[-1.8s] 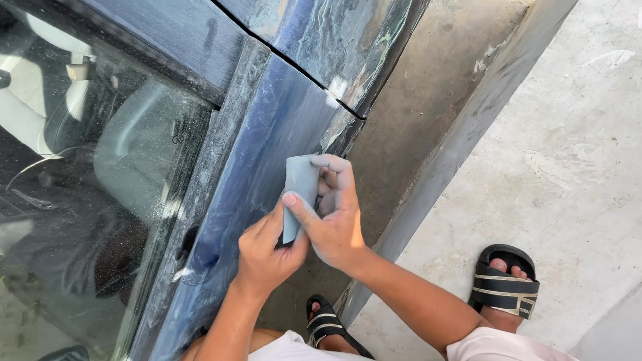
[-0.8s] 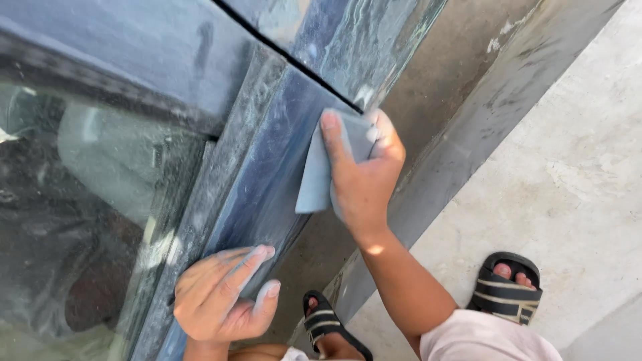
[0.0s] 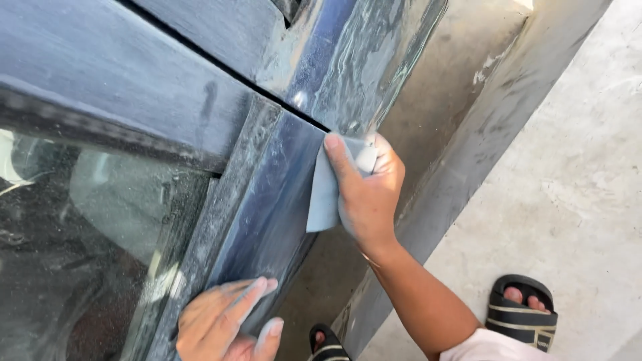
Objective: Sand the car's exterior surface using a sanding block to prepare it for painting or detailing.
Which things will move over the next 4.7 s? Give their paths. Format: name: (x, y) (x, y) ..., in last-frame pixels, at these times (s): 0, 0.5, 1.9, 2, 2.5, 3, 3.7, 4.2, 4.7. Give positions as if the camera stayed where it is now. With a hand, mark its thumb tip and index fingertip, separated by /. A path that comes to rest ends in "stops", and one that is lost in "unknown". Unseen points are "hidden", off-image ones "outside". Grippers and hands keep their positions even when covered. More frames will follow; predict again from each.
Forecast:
folded gray sandpaper: (337, 178) (345, 167) (332, 183) (343, 164) (340, 163) (335, 175) (330, 191) (325, 196) (331, 201)
left hand: (271, 313)/(263, 279) (277, 308)/(265, 270) (282, 300)/(268, 259) (281, 312)/(266, 271) (280, 323)/(263, 279) (278, 327)/(263, 284) (280, 328)/(265, 284) (280, 331)/(264, 287) (282, 314)/(264, 271)
right hand: (332, 138)/(345, 159) (342, 122)/(350, 143) (351, 101)/(376, 146) (345, 121)/(370, 164) (344, 119)/(367, 158) (337, 129)/(362, 166) (320, 151)/(350, 182) (319, 155)/(341, 188) (346, 107)/(376, 151)

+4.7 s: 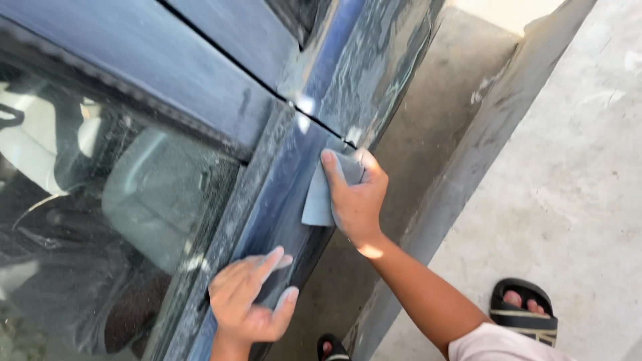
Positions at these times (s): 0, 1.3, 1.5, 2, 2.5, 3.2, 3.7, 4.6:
folded gray sandpaper: (329, 186) outside outside outside outside outside outside (584, 155)
left hand: (292, 269)/(279, 235) (399, 229)/(398, 180) (379, 194)/(329, 144) (367, 208)/(357, 146) (368, 206)/(360, 148) (368, 197)/(356, 140) (367, 212)/(361, 153) (383, 230)/(371, 169)
right hand: (339, 116)/(363, 149) outside outside outside outside outside outside outside/(599, 132)

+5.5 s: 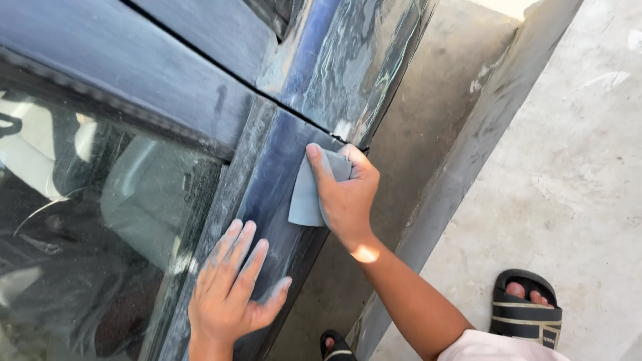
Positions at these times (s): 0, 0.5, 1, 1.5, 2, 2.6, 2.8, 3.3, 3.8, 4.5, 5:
folded gray sandpaper: (317, 183) (317, 182) (317, 192) (313, 183) (306, 198) (320, 168) (303, 184) (309, 184) (374, 136) (317, 163) (325, 137)
right hand: (317, 140)/(332, 167) (316, 139)/(341, 173) (322, 122)/(350, 159) (310, 145)/(335, 181) (319, 119)/(342, 157) (320, 127)/(344, 163) (300, 145)/(317, 177) (303, 145)/(325, 178) (407, 95)/(395, 125) (313, 175)/(299, 168) (322, 157)/(315, 149)

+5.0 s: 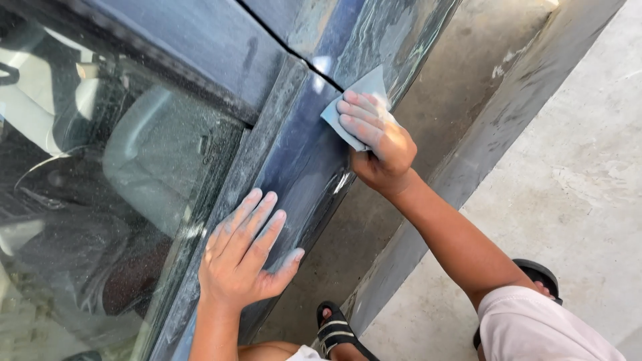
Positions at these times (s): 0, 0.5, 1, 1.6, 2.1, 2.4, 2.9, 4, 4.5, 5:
folded gray sandpaper: (357, 108) (332, 145) (343, 134) (345, 136) (408, 87) (333, 142) (386, 70) (630, 2) outside outside
left hand: (301, 250)/(284, 216) (302, 253)/(283, 218) (307, 243)/(291, 211) (323, 243)/(299, 198) (319, 246)/(295, 200) (320, 245)/(296, 198) (320, 251)/(294, 203) (330, 230)/(302, 187) (392, 164)/(355, 105) (384, 164)/(350, 98)
right hand: (352, 130)/(346, 121) (342, 192)/(316, 163) (357, 177)/(331, 152) (349, 172)/(328, 153) (400, 107)/(401, 90) (339, 182)/(315, 162) (399, 100)/(378, 82) outside outside outside

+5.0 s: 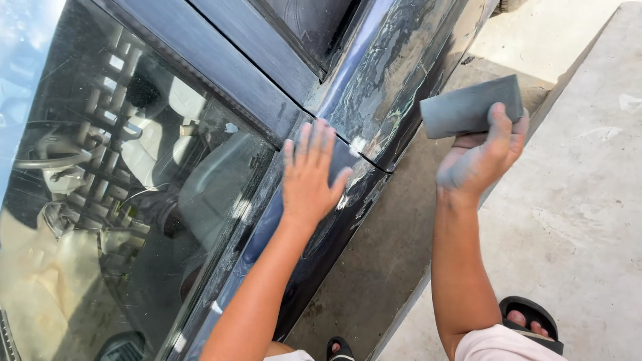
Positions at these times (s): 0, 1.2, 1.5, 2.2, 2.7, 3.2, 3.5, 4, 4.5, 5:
folded gray sandpaper: (471, 107) (279, 214) (267, 203) (284, 196) (231, 232) outside outside outside (304, 241) (286, 237)
left hand: (352, 168)/(331, 127) (211, 293)/(209, 275) (201, 298)/(186, 283) (189, 296)/(173, 271) (189, 299)/(162, 273) outside outside outside (242, 265)/(244, 253) (248, 246)/(233, 235)
right hand: (500, 109)/(506, 100) (271, 201)/(286, 209) (258, 185)/(278, 203) (276, 181)/(293, 196) (221, 216)/(240, 225) outside outside outside/(160, 348) (287, 237)/(301, 229) (271, 228)/(289, 231)

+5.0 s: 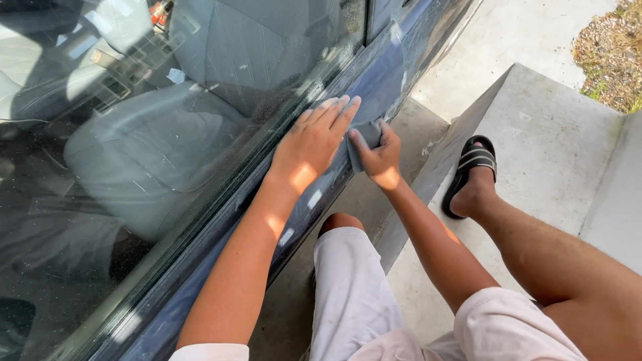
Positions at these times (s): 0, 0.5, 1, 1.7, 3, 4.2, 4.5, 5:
folded gray sandpaper: (364, 144) (357, 142) (379, 122) (367, 131) (379, 118) (378, 129) (380, 123) (374, 128)
left hand: (339, 138)/(358, 103) (331, 125)/(351, 65) (349, 101)/(364, 79) (354, 102)/(359, 77) (362, 117)/(373, 92) (353, 106)/(365, 76) stops
right hand: (350, 131)/(366, 139) (349, 127)/(360, 144) (374, 107)/(381, 125) (360, 119)/(374, 140) (372, 104)/(386, 123) (373, 113)/(379, 133) (377, 106)/(377, 120) (365, 113)/(376, 133)

